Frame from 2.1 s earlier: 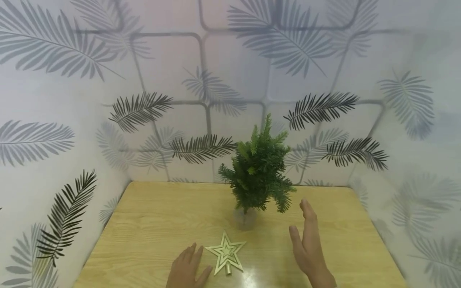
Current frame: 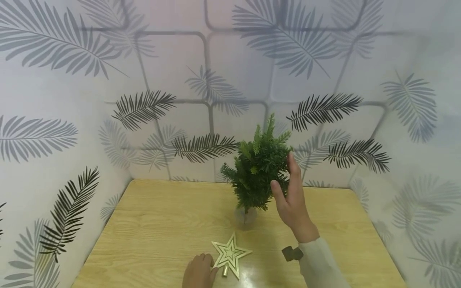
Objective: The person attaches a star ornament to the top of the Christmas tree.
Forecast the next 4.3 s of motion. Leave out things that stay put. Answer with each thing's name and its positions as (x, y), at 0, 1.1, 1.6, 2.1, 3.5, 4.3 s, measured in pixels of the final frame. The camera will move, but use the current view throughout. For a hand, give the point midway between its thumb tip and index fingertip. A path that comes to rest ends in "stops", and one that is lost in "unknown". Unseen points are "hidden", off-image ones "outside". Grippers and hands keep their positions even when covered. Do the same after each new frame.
gold star tree topper: (230, 254) (229, 256) (226, 244) (219, 229) (214, 195) (211, 174)
left hand: (218, 258) (215, 260) (214, 249) (210, 237) (208, 210) (208, 193)
right hand: (278, 166) (274, 157) (274, 152) unknown

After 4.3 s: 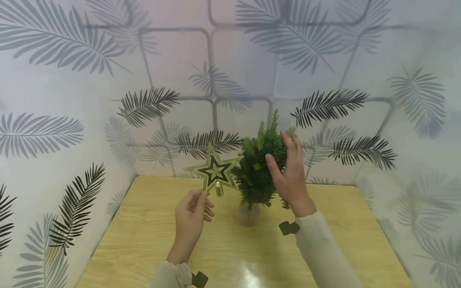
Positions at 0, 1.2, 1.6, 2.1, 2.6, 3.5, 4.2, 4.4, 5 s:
gold star tree topper: (215, 171) (218, 154) (222, 146) (230, 139) (229, 128) (241, 107) (248, 87) (254, 82) (261, 74)
left hand: (211, 190) (215, 175) (218, 169) (224, 163) (225, 153) (237, 137) (244, 120) (247, 117) (251, 109)
right hand: (272, 143) (272, 132) (271, 128) (268, 127) (268, 127) (269, 129) (267, 129) stops

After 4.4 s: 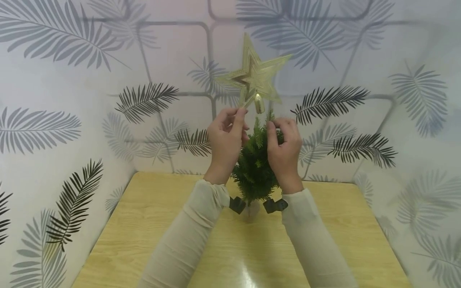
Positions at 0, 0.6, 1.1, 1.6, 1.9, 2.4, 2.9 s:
gold star tree topper: (254, 78) (261, 70) (268, 73) (269, 80) (270, 82) (274, 86) (276, 90)
left hand: (246, 114) (250, 106) (254, 108) (254, 111) (254, 111) (256, 113) (256, 115)

